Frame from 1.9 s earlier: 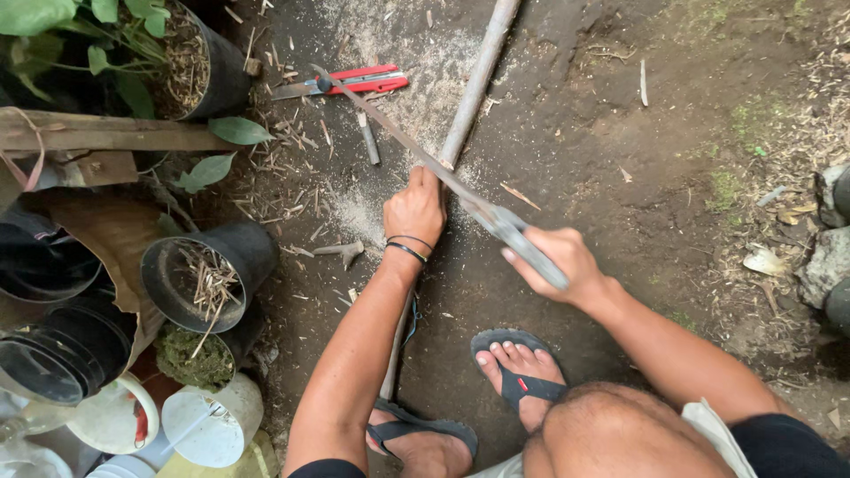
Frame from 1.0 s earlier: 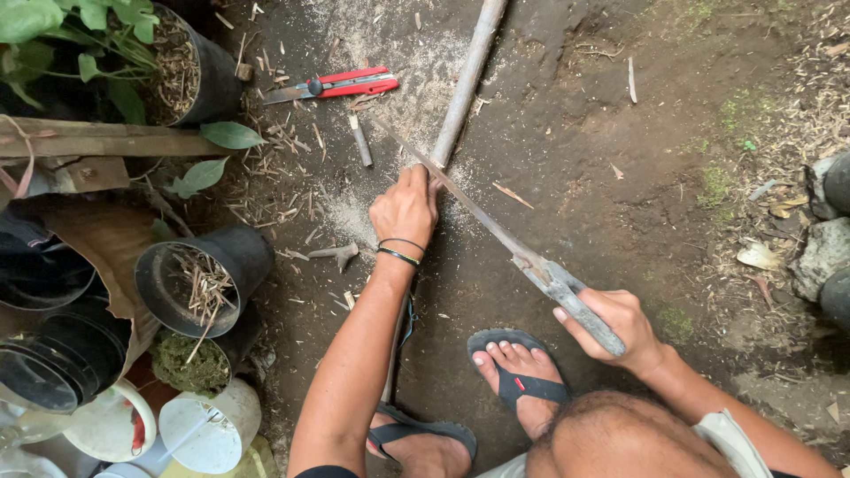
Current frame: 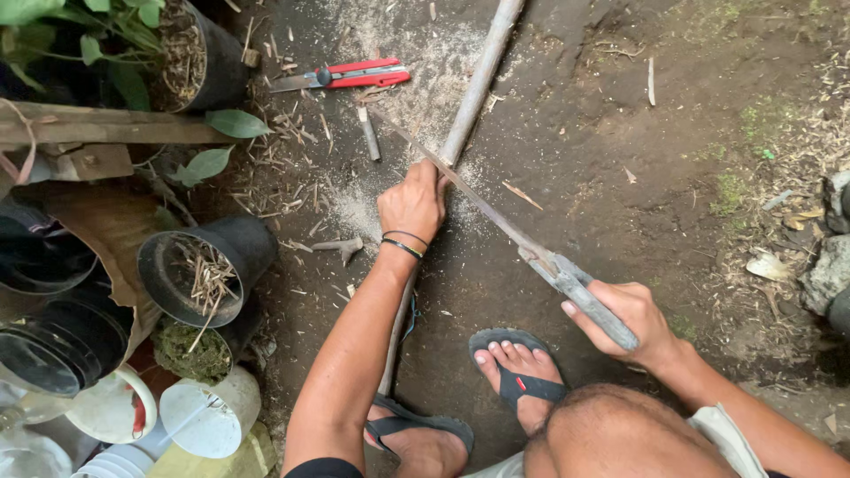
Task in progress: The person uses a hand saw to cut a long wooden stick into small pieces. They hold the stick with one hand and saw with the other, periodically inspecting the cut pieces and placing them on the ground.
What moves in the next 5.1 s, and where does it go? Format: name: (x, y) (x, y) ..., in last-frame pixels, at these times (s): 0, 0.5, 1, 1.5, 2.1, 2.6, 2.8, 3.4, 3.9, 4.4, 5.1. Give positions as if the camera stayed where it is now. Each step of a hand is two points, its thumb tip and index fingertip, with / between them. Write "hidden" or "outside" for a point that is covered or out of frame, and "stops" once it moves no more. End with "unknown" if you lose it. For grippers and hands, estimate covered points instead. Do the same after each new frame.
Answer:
hand saw with grey handle: (515, 239) (487, 210) (433, 168) (513, 237) (516, 243) (490, 216) (445, 175) (495, 219) (506, 230) (483, 209) (520, 239)
right hand: (567, 306)/(584, 310) (539, 271)/(554, 273) (501, 237)/(521, 239) (568, 310)/(580, 312) (564, 313)/(578, 314) (542, 286)/(558, 289) (505, 247)/(522, 249) (559, 287)/(578, 293) (566, 300)/(587, 304) (544, 275)/(561, 278) (554, 296)/(566, 298)

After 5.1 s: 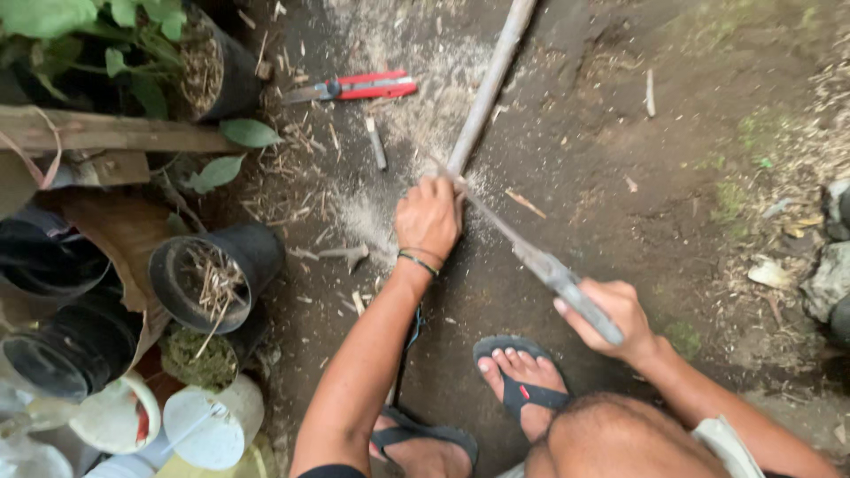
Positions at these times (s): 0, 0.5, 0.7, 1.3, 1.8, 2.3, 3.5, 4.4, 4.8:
hand saw with grey handle: (525, 250) (530, 255) (525, 255) (532, 257) (466, 206) (538, 267) (413, 158) (343, 244) (343, 244)
short wooden piece: hidden (447, 183) (443, 179) (443, 180) (441, 184) (439, 188) (339, 297) (368, 320) (377, 323)
left hand: (461, 195)/(443, 189) (446, 191)/(434, 190) (444, 185)/(432, 189) (446, 186)/(432, 188) (445, 192)/(431, 192) (443, 190)/(431, 187) (330, 298)/(354, 268) (391, 320)/(382, 300) (394, 324)/(379, 306)
right hand: (558, 306)/(571, 308) (564, 305)/(573, 302) (559, 307)/(572, 307) (588, 320)/(603, 323) (527, 262)/(542, 264) (599, 335)/(610, 334) (447, 270)/(437, 234) (406, 334)/(388, 312) (408, 339)/(395, 323)

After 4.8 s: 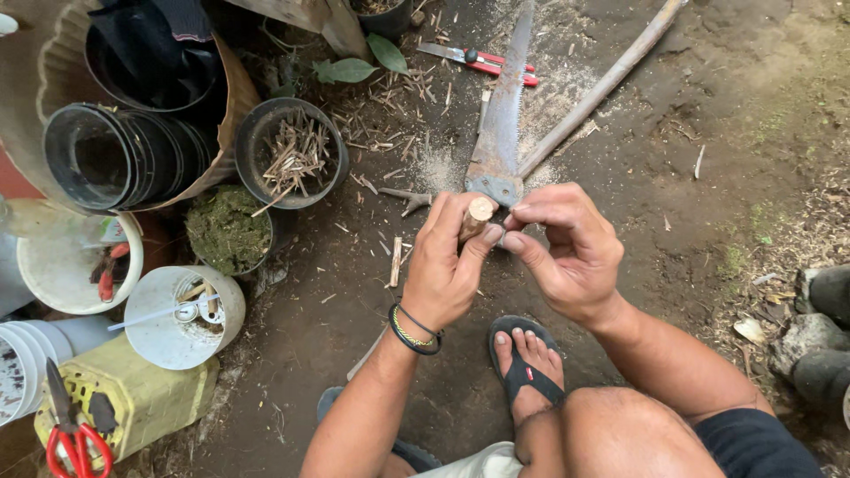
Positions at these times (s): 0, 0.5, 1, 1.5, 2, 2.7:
hand saw with grey handle: (501, 126) (501, 126) (501, 126) (513, 138) (504, 122) (418, 101)
short wooden piece: (475, 219) (499, 227) (478, 223) (388, 240) (430, 239) (443, 247)
left hand: (495, 225)/(487, 204) (497, 230)/(502, 205) (468, 233)/(480, 199) (403, 240)/(385, 240) (433, 254)/(421, 237) (443, 258)/(439, 239)
right hand: (509, 239)/(519, 214) (511, 238)/(527, 231) (525, 227)/(529, 225) (497, 243)/(508, 211) (471, 215)/(487, 189) (496, 54)/(506, 25)

